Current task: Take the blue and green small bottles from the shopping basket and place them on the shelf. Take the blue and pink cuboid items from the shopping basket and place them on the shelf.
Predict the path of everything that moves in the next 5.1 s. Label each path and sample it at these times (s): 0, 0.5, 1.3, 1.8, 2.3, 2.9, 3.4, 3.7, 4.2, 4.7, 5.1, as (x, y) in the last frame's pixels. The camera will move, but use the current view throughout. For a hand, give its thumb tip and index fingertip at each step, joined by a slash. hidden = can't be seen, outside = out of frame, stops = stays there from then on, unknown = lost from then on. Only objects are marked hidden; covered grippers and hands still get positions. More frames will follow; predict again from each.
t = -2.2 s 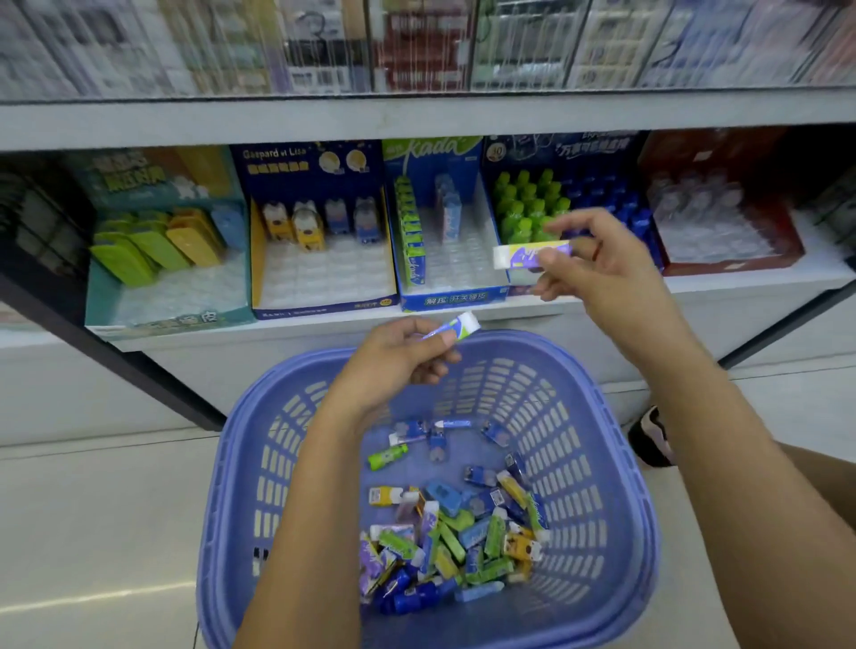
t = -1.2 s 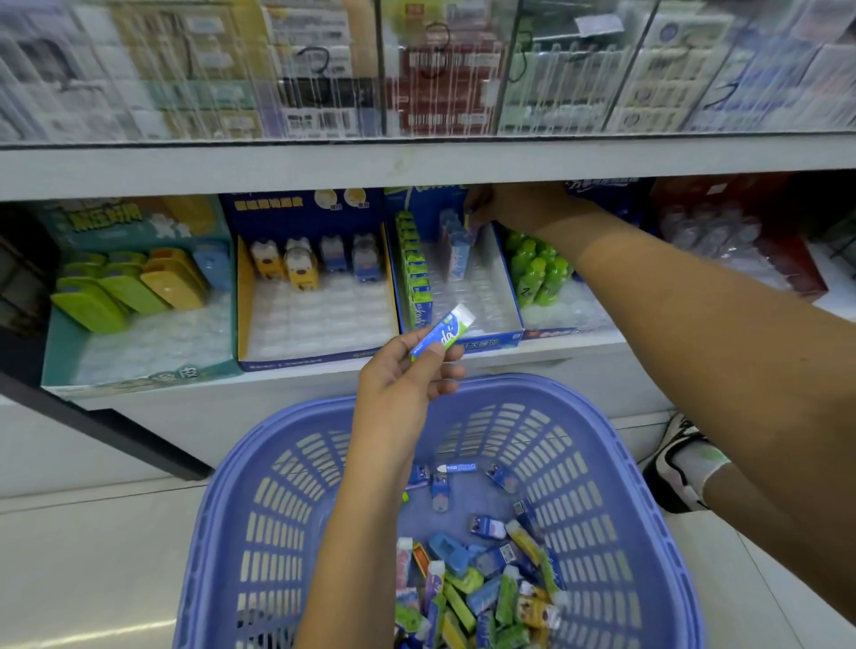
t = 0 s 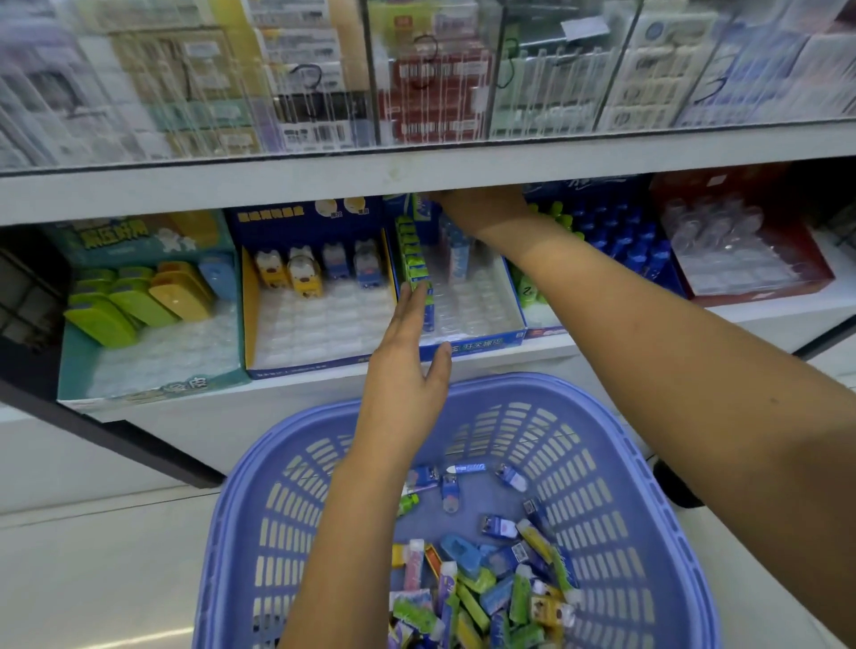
blue and green Kada eraser: (423, 206) (427, 230) stops
small blue bottle with clear cap: (499, 526) (499, 526) (499, 526) (495, 480) (489, 423) (337, 270) stops
small blue bottle with clear cap: (451, 492) (451, 492) (451, 492) (453, 486) (403, 449) (284, 362) (302, 355) (312, 329) (369, 280) stops
left hand: (447, 339)/(420, 272) (445, 338)/(420, 275) (444, 495)/(444, 493) (462, 496)/(448, 503) (461, 493)/(455, 497) (292, 356)/(278, 357) (302, 353)/(295, 339) (305, 327)/(279, 317) (382, 363)/(363, 330) (401, 404)/(409, 433) (428, 492)/(432, 459)
right hand: (432, 180)/(438, 202) (431, 221)/(429, 218) (502, 520)/(503, 500) (507, 507)/(511, 499) (495, 434)/(490, 426) (349, 258)/(344, 239) (334, 251)/(317, 244) (322, 339)/(297, 316) (369, 270)/(365, 254) (402, 340)/(421, 350) (500, 483)/(503, 465)

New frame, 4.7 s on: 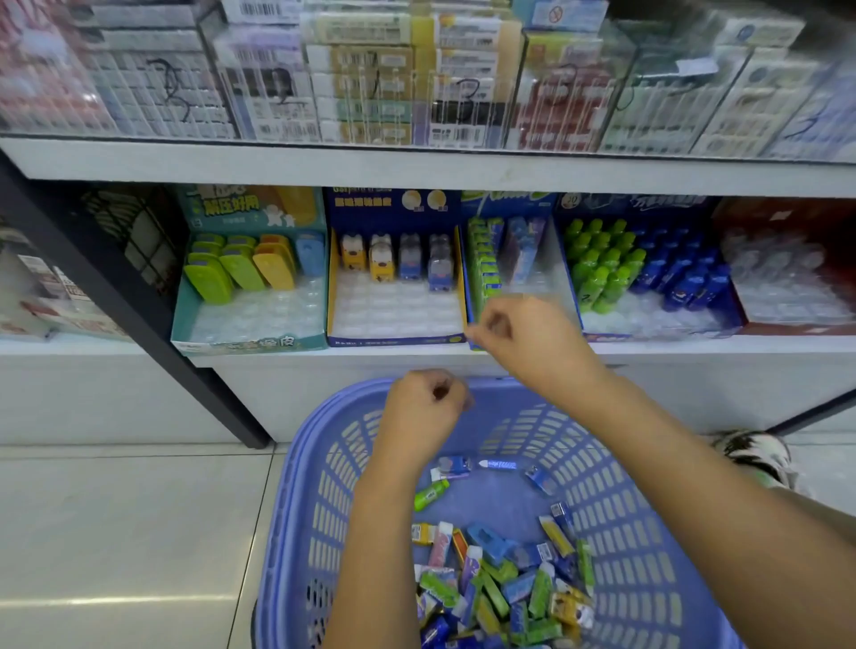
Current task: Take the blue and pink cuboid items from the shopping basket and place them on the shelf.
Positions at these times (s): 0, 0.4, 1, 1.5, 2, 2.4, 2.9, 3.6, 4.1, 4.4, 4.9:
small blue bottle with clear cap: (539, 478) (532, 470) (520, 457) (460, 299) (411, 269) (410, 271) (410, 273) (410, 273) (410, 273) (410, 273) hidden
small blue bottle with clear cap: (453, 464) (463, 464) (460, 481) (397, 353) (397, 312) (398, 301) (441, 283) (435, 288) stops
small blue bottle with clear cap: (534, 554) (534, 554) (534, 554) (534, 554) (534, 554) (534, 554) (534, 554) (534, 554) (532, 486) (530, 433) (414, 277)
light blue flat case: (488, 542) (488, 542) (488, 542) (488, 542) (488, 542) (488, 542) (488, 542) (488, 542) (495, 516) (474, 442) (382, 339)
left hand: (460, 385)/(465, 411) (460, 480)/(465, 450) (460, 493)/(461, 478) (417, 352)/(413, 336) (403, 330)/(396, 323) (397, 312)/(394, 294) (440, 343)/(426, 312) (479, 508)/(497, 499) (499, 533)/(493, 514) (479, 441)/(484, 448) (384, 322)/(401, 330)
right hand: (469, 326)/(486, 337) (530, 482)/(532, 466) (514, 467)/(523, 467) (472, 300)/(471, 281) (412, 268)/(415, 251) (394, 290)/(393, 282) (440, 279)/(442, 263) (527, 527)/(522, 508) (523, 510)/(532, 510) (514, 421)/(506, 416) (424, 272)/(418, 247)

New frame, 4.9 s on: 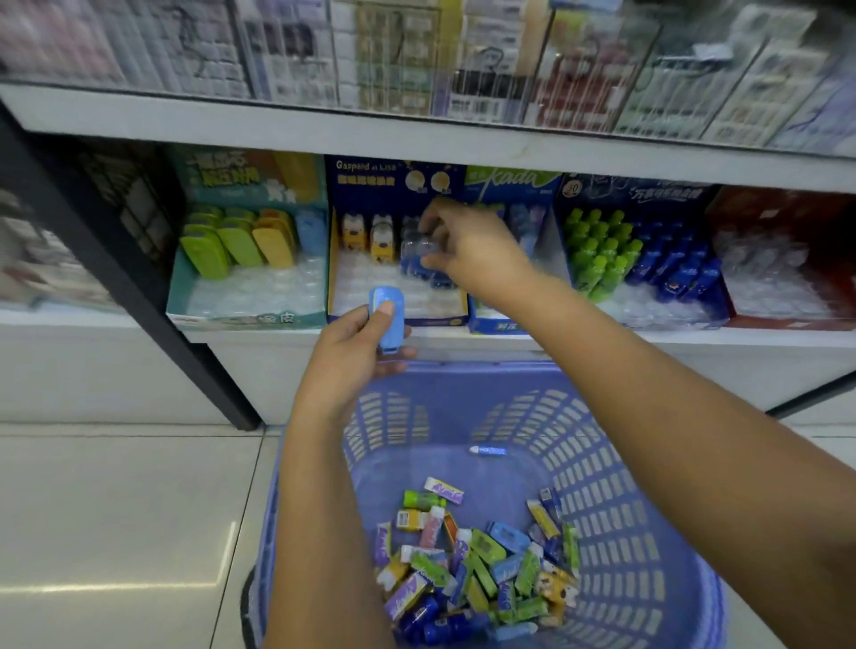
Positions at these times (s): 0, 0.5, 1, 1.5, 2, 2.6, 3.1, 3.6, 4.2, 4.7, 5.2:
light blue flat case: (388, 318) (384, 305) (311, 226) (302, 242) stops
pink and blue Kada eraser: (432, 527) (432, 527) (432, 527) (432, 527) (432, 527) (432, 527) (432, 527) (432, 527) (432, 527) (432, 527) (449, 484)
left hand: (389, 302)/(405, 311) (392, 316)/(396, 307) (302, 271)/(280, 249) (338, 308)/(319, 295) (338, 308)/(319, 293) (337, 312)/(318, 293) (340, 309)/(321, 293) (339, 311)/(320, 293) (335, 302)/(326, 279) (405, 482)/(396, 482) (403, 503)/(396, 510)
right hand: (429, 254)/(423, 230) (416, 263)/(414, 247) (306, 219)/(311, 197) (301, 237)/(302, 223) (309, 225)/(314, 216) (310, 226)/(311, 214) (301, 221)/(313, 222) (299, 225)/(297, 214) (310, 235)/(299, 204) (451, 508)/(442, 484) (451, 482)/(454, 482)

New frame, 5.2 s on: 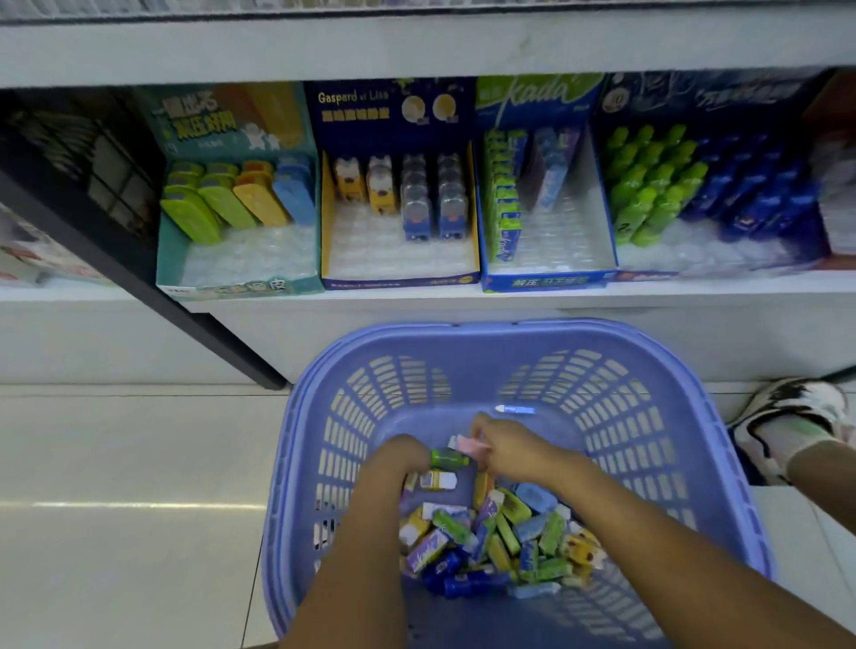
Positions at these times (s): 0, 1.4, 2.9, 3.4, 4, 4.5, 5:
pink and blue Kada eraser: (468, 447) (550, 193) stops
purple and yellow Kada eraser: hidden (496, 280) (587, 146) (568, 157) stops
light blue flat case: (536, 496) (536, 496) (536, 496) (536, 496) (525, 440) (525, 287) (306, 179)
pink and blue Kada eraser: hidden hidden hidden hidden hidden (465, 315) (298, 285)
left hand: (422, 464)/(417, 470) (500, 260)/(529, 255) (572, 293)/(577, 278) (493, 521)/(490, 486) (524, 462)/(520, 457) (453, 285)/(474, 302) (263, 264)/(274, 270)
right hand: (469, 445)/(473, 445) (554, 190)/(548, 173) (584, 155)/(586, 139) (542, 518)/(537, 462) (516, 467)/(527, 452) (515, 283)/(497, 277) (305, 170)/(303, 154)

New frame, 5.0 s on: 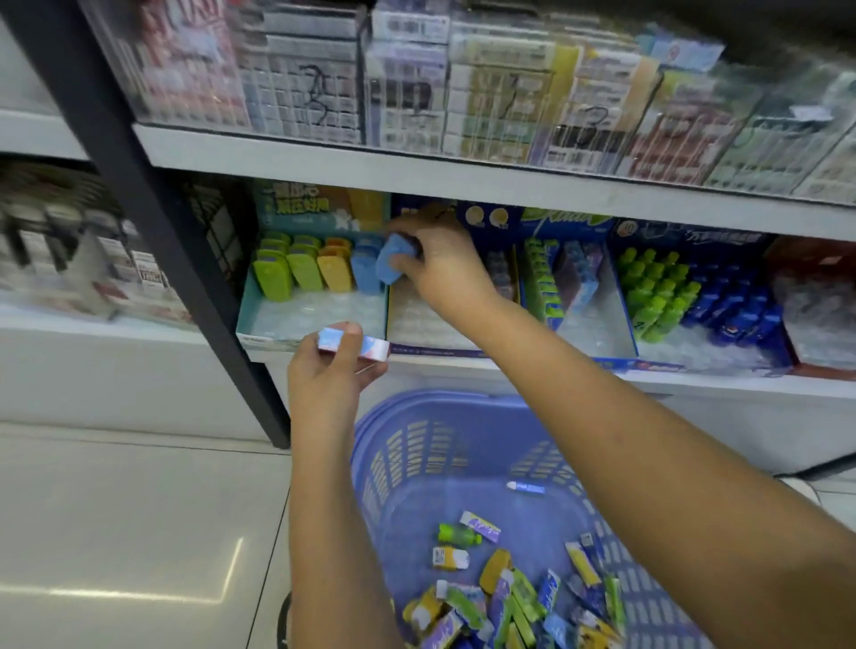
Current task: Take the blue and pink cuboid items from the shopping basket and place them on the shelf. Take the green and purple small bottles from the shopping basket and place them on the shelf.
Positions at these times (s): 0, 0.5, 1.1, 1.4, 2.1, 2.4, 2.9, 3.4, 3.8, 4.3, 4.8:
light blue flat case: (395, 258) (359, 287) (367, 282) stops
pink and blue Kada eraser: (353, 345) (336, 349) (403, 333) (552, 345) (589, 300) stops
blue and green Kada eraser: (548, 590) (548, 590) (548, 590) (548, 590) (548, 590) (548, 590) (548, 590) (549, 545) (602, 425) (568, 321) (557, 336)
small green bottle: (459, 535) (459, 535) (459, 535) (459, 535) (459, 535) (459, 535) (467, 535) (476, 535) (531, 449) (521, 377) (531, 358)
left hand: (350, 323)/(357, 330) (341, 331)/(335, 326) (399, 318)/(394, 313) (543, 331)/(541, 335) (595, 391)/(581, 338) (600, 388)/(598, 353) (484, 534)/(484, 504) (470, 541)/(451, 525) (541, 447)/(549, 448) (527, 335)/(536, 363) (524, 334)/(550, 342)
right hand: (398, 252)/(392, 238) (370, 272)/(353, 263) (414, 299)/(390, 275) (540, 356)/(527, 321) (595, 291)/(590, 282) (597, 300)/(592, 282) (571, 580)/(547, 554) (536, 549)/(564, 541) (608, 426)/(600, 416) (565, 321)/(575, 304) (555, 332)/(560, 323)

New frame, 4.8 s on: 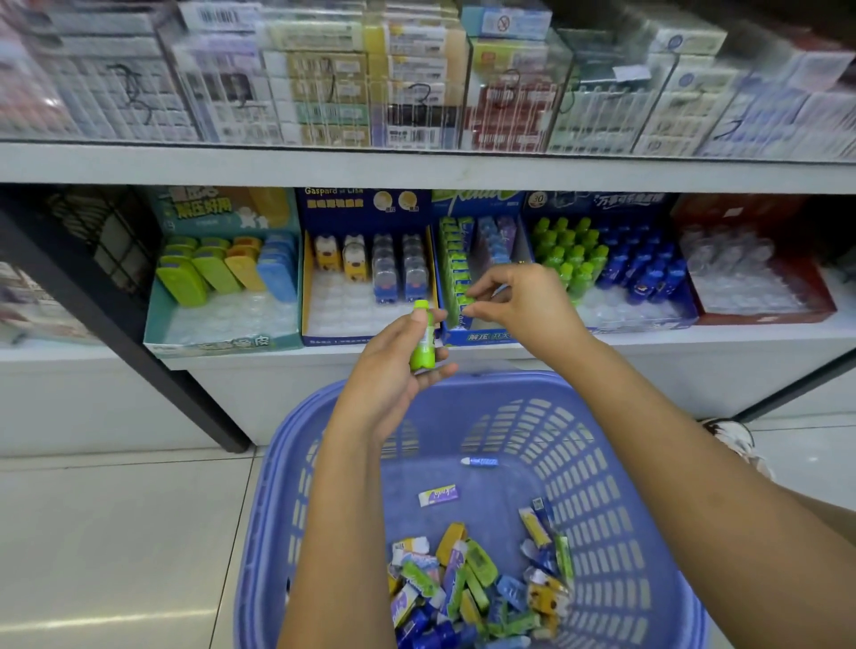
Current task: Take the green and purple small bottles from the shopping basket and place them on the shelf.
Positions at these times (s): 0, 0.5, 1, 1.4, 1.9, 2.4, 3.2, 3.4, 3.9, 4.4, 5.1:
small green bottle: (423, 336) (582, 317) (610, 281) (612, 284) (601, 290) (601, 290) (601, 290) (601, 290) (601, 290) (601, 290) hidden
purple and yellow Kada eraser: (535, 526) (535, 526) (535, 526) (535, 526) (515, 508) (495, 489) (519, 236) (512, 243) stops
purple and yellow Kada eraser: (437, 495) (437, 495) (437, 495) (437, 495) (437, 495) (441, 493) (520, 349) (538, 351) (516, 321) (538, 241) (521, 261)
left hand: (424, 313)/(452, 318) (560, 317)/(554, 326) (555, 366)/(542, 313) (551, 372)/(552, 340) (434, 504)/(433, 474) (432, 503)/(428, 492) (523, 364)/(512, 350) (540, 365)/(529, 350) (523, 332)/(504, 321) (536, 356)/(512, 302) (520, 378)/(527, 371)
right hand: (463, 309)/(467, 299) (564, 333)/(566, 308) (598, 287)/(611, 267) (611, 294)/(614, 272) (534, 524)/(532, 518) (493, 482)/(499, 505) (530, 233)/(523, 232) (517, 237)/(511, 231) (531, 260)/(530, 272) (548, 236)/(544, 227) (530, 271)/(539, 267)

